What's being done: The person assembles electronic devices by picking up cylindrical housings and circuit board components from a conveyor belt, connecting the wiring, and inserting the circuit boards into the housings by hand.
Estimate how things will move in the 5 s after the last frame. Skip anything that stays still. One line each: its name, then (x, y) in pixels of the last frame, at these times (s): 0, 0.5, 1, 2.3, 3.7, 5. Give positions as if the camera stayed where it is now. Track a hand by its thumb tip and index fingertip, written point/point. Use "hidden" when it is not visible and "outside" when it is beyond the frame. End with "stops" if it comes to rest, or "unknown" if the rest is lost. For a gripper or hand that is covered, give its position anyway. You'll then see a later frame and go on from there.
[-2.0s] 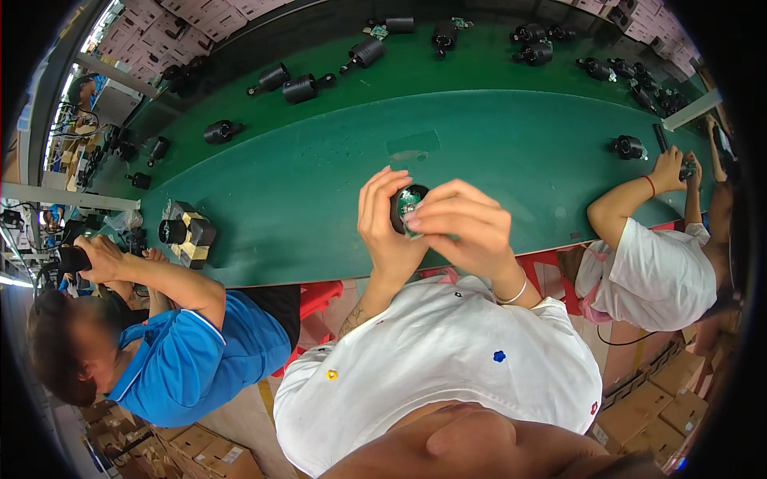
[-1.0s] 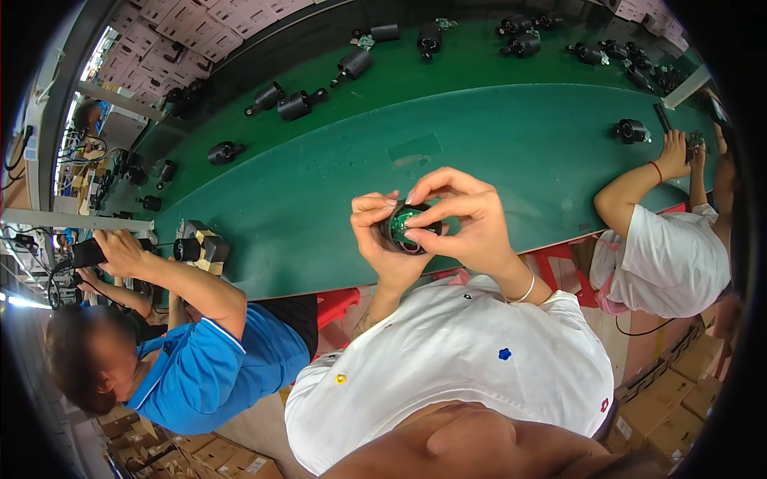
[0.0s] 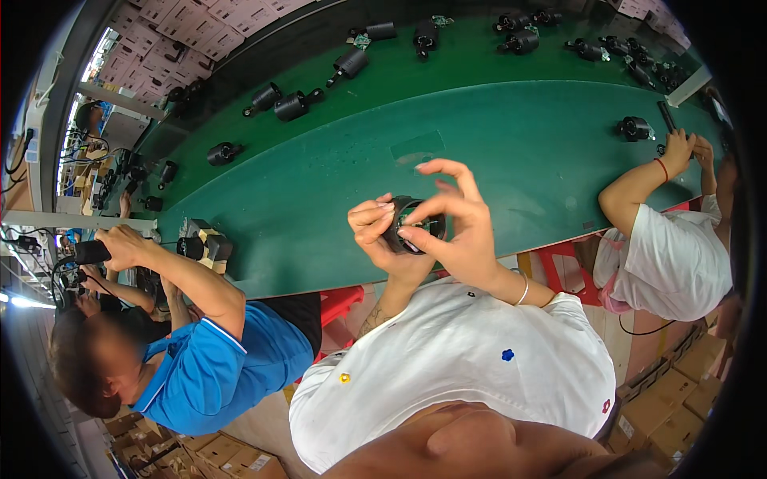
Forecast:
black cylindrical housing: (413, 225) (424, 226) (427, 225) (479, 66) (452, 72) (452, 72)
black cylindrical housing: (351, 62) (351, 62) (351, 62) (351, 62) (431, 235) (431, 252)
green wired circuit board: (360, 41) (360, 41) (360, 41) (360, 41) (480, 193) (439, 216)
left hand: (424, 213)/(392, 216) (427, 215)/(405, 220) (438, 215)/(400, 220) (370, 118)/(347, 97) (452, 248)/(419, 209) (457, 284)/(438, 231)
right hand: (407, 233)/(413, 212) (412, 235)/(421, 183) (414, 247)/(419, 183) (467, 76)/(470, 59) (478, 205)/(476, 177) (444, 216)/(432, 212)

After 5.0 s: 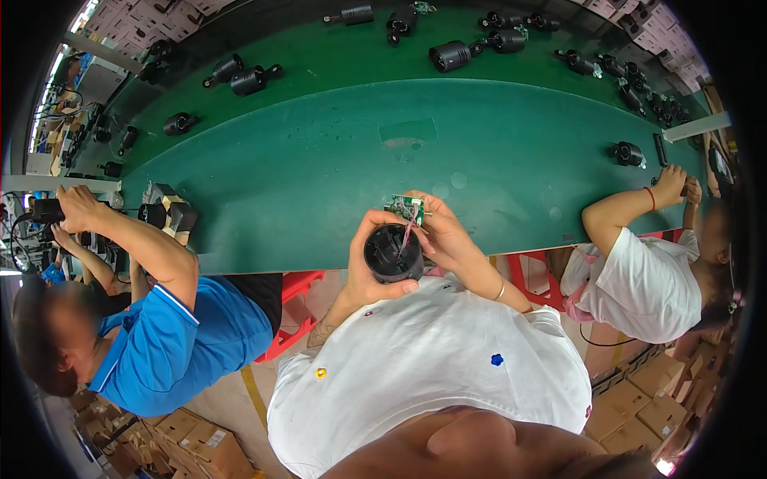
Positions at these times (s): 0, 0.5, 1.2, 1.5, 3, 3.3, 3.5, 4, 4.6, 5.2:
black cylindrical housing: (393, 253) (417, 260) (413, 245) (416, 240) (404, 233) (401, 224) (394, 228) (398, 233) (401, 236) (403, 244)
green wired circuit board: (407, 210) (433, 202) (444, 199) (429, 216) (404, 226) (401, 221) (392, 223) (395, 228) (398, 231) (401, 237)
left hand: (418, 285)/(404, 226) (428, 291)/(427, 212) (430, 281)/(416, 206) (440, 268)/(419, 210) (428, 240)/(417, 208) (425, 237)/(414, 207) (420, 237)/(409, 204) (421, 240)/(390, 180) (422, 245)/(397, 178) (425, 251)/(405, 181)
right hand: (412, 209)/(399, 203) (433, 205)/(438, 193) (444, 215)/(446, 205) (440, 226)/(436, 223) (420, 235)/(413, 237) (415, 231)/(405, 230) (408, 228)/(396, 228) (405, 231)/(397, 213) (410, 235)/(400, 211) (414, 237)/(400, 218)

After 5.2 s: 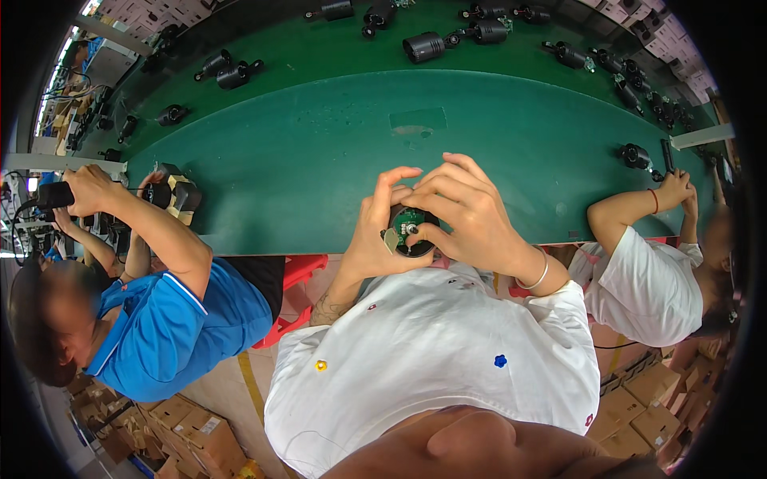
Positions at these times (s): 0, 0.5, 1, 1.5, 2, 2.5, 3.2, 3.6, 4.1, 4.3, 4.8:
black cylindrical housing: (412, 231) (413, 218) (421, 239) (398, 264) (386, 275) (380, 278) (372, 265) (379, 225) (375, 208) (378, 207) (385, 211)
green wired circuit board: (410, 225) (412, 214) (406, 232) (398, 253) (392, 261) (389, 259) (392, 251) (393, 220) (381, 210) (385, 210) (391, 210)
left hand: (433, 241)/(415, 169) (436, 239)/(407, 161) (442, 251)/(419, 180) (432, 266)/(405, 218) (429, 265)/(395, 233) (427, 254)/(388, 241) (409, 236)/(387, 233) (408, 215)/(392, 201) (412, 211)/(382, 185) (415, 213)/(383, 184) (421, 216)/(394, 184)
right hand: (422, 227)/(409, 206) (421, 227)/(409, 193) (404, 257)/(400, 229) (409, 257)/(413, 249) (390, 272)/(388, 265) (387, 276)/(391, 275) (376, 273)/(386, 207) (379, 240)/(384, 172) (382, 237)/(375, 165) (386, 237)/(382, 160) (393, 228)/(385, 160)

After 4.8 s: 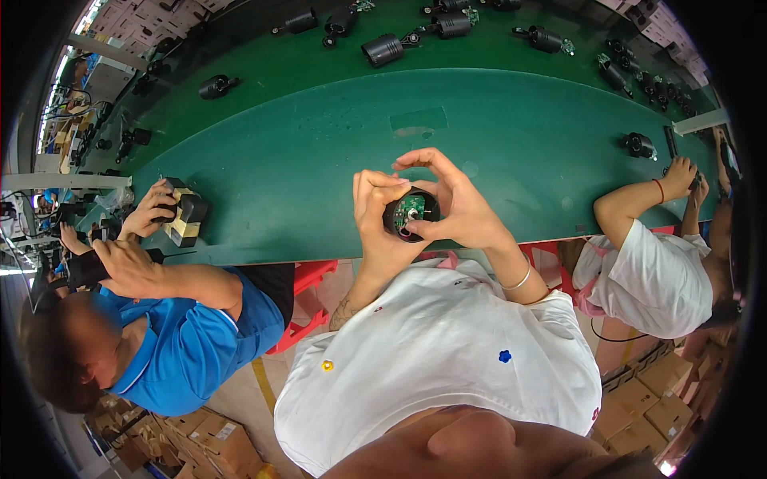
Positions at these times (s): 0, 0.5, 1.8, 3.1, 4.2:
black cylindrical housing: (411, 216) (428, 227) (510, 56) (499, 42) (499, 42)
black cylindrical housing: (340, 22) (340, 22) (337, 21) (439, 207) (436, 208)
green wired circuit board: (410, 213) (428, 220) hidden hidden hidden
green wired circuit board: (363, 5) (363, 5) (363, 5) (480, 202) (468, 202)
left hand: (437, 216)/(413, 188) (443, 232)/(434, 204) (344, 32)/(324, 22) (431, 222)/(406, 186) (429, 210)/(400, 189)
right hand: (413, 230)/(400, 165) (425, 244)/(403, 175) (493, 64)/(498, 45) (499, 184)/(492, 184) (477, 188)/(475, 209)

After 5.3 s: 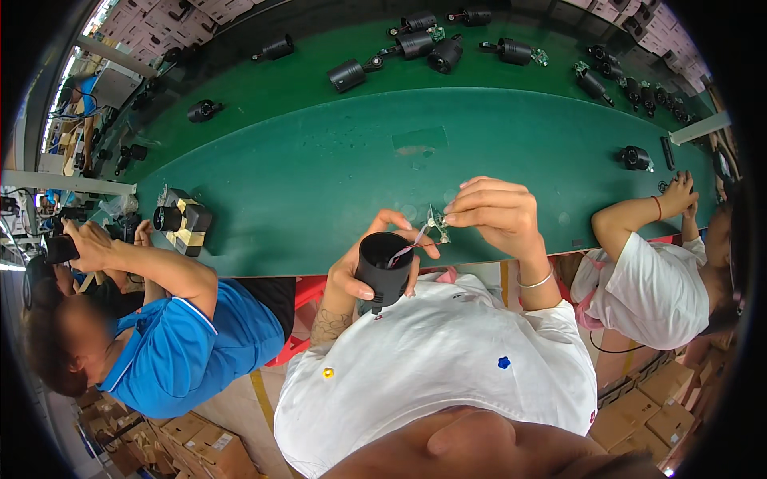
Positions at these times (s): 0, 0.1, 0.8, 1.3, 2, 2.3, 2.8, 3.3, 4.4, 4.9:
black cylindrical housing: (383, 266) (390, 262) (406, 254) (416, 264) (418, 258) (411, 262) (414, 259) (436, 245) (443, 236) (447, 232)
green wired circuit board: (439, 224) (439, 222) (437, 214) (431, 228) (436, 224) (461, 229) (448, 223) (451, 206) (436, 235) (437, 230)
left hand: (369, 293)/(409, 220) (374, 296)/(415, 221) (421, 285)/(417, 204) (424, 298)/(440, 206) (429, 289)/(441, 206) (412, 292)/(431, 223) (400, 294)/(442, 231) (450, 274)/(449, 219) (464, 226)/(445, 206) (463, 228)/(447, 205)
right hand: (460, 216)/(456, 220) (458, 215)/(454, 220) (459, 212)/(455, 216) (450, 224)/(446, 225) (439, 214)/(437, 217) (467, 220)/(467, 212) (463, 222)/(462, 218) (463, 211)/(465, 200) (460, 242)/(453, 245) (461, 236)/(456, 238)

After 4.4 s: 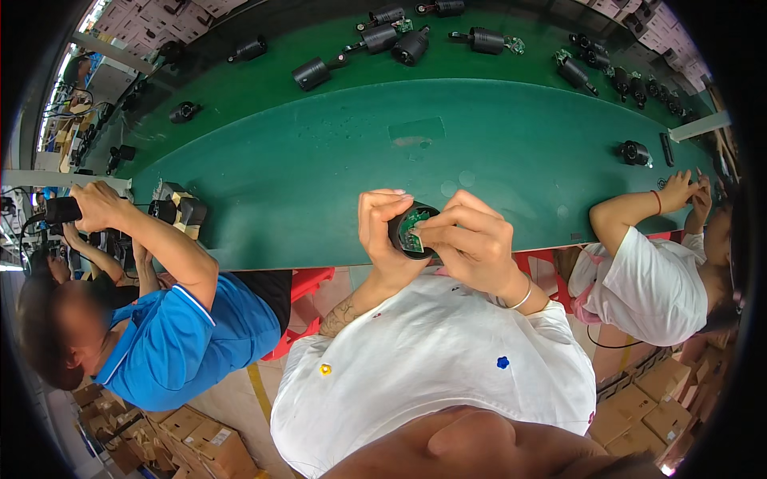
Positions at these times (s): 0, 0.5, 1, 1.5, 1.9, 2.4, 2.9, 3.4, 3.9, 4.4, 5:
black cylindrical housing: (413, 230) (420, 226) (414, 219) (415, 221) (419, 218) (418, 223) (424, 219) (428, 202) (440, 206) (441, 219) (445, 219)
green wired circuit board: (416, 228) (419, 222) (413, 216) (414, 216) (418, 213) (420, 219) (425, 217) (430, 199) (450, 201) (443, 215) (453, 216)
left hand: (437, 220)/(413, 200) (438, 222)/(418, 198) (431, 217)/(410, 193) (432, 216)/(412, 192) (435, 215)/(412, 192) (437, 213)/(399, 199) (442, 206)/(405, 196) (440, 200)/(418, 173) (455, 215)/(444, 180) (465, 220)/(439, 194) (457, 211)/(439, 199)
right hand: (429, 237)/(419, 240) (432, 231)/(425, 233) (424, 217)/(419, 192) (420, 233)/(409, 189) (422, 229)/(412, 186) (420, 236)/(406, 190) (415, 234)/(408, 191) (447, 206)/(448, 166) (458, 209)/(460, 191) (445, 223)/(447, 211) (451, 221)/(452, 214)

